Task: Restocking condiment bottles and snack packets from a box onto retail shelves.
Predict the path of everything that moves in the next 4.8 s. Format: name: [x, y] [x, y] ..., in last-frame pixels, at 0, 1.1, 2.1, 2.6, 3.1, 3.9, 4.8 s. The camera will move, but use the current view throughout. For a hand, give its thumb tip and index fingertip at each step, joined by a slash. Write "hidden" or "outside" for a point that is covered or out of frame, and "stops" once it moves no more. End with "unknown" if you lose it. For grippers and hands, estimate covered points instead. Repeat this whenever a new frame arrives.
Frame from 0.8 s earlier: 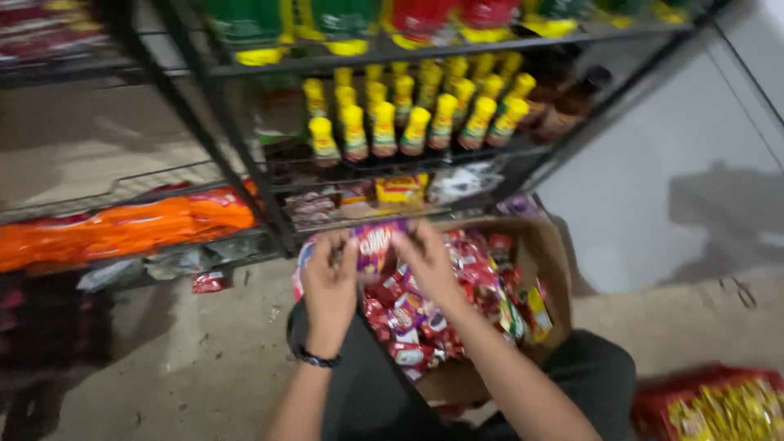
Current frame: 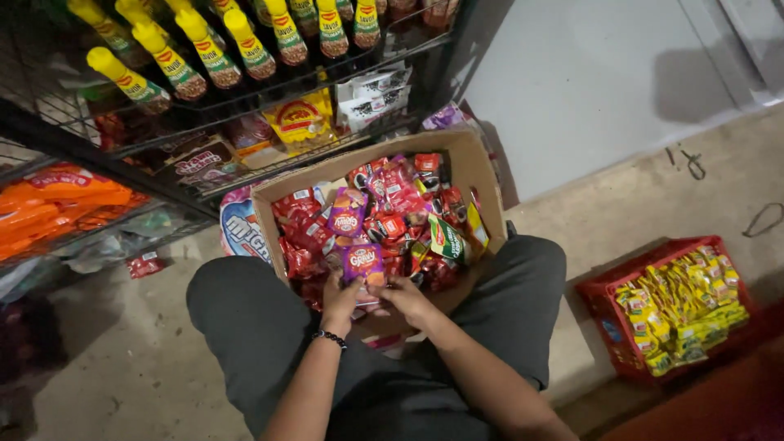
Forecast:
purple gravy mix packets: [363, 266] [361, 258] [364, 251] [334, 254] [335, 256] [380, 275] [372, 267]
left hand: [361, 281]/[355, 275] [365, 280]/[360, 272] [360, 275]/[357, 273] [329, 278]/[326, 272] [326, 277]/[323, 273] [384, 285]/[373, 255] [373, 286]/[381, 282]
right hand: [373, 288]/[370, 283] [380, 280]/[376, 274] [386, 274]/[383, 269] [368, 347]/[365, 334] [367, 336]/[361, 331] [396, 264]/[389, 262] [383, 271]/[378, 266]

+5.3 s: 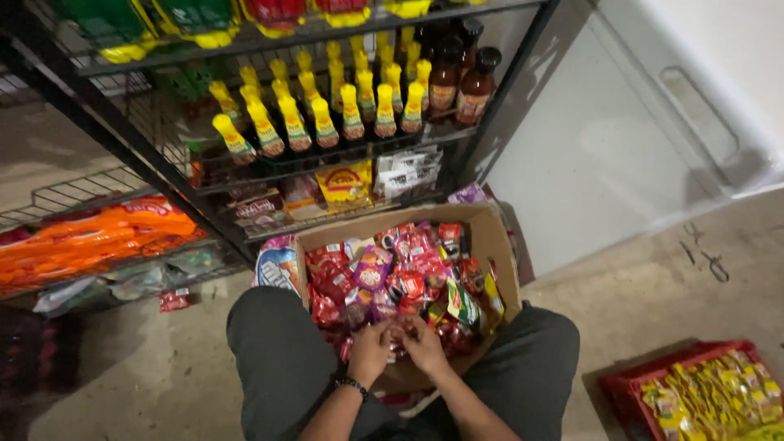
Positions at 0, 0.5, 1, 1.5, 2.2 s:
purple gravy mix packets: [394, 331] [389, 324] [364, 285] [273, 254] [232, 220]
left hand: [388, 330]/[388, 319] [385, 326]/[381, 311] [367, 311]/[343, 287] [269, 281]/[260, 271] [225, 245]/[220, 234]
right hand: [397, 331]/[398, 321] [397, 327]/[400, 321] [389, 315]/[386, 305] [296, 273]/[295, 260] [259, 235]/[256, 225]

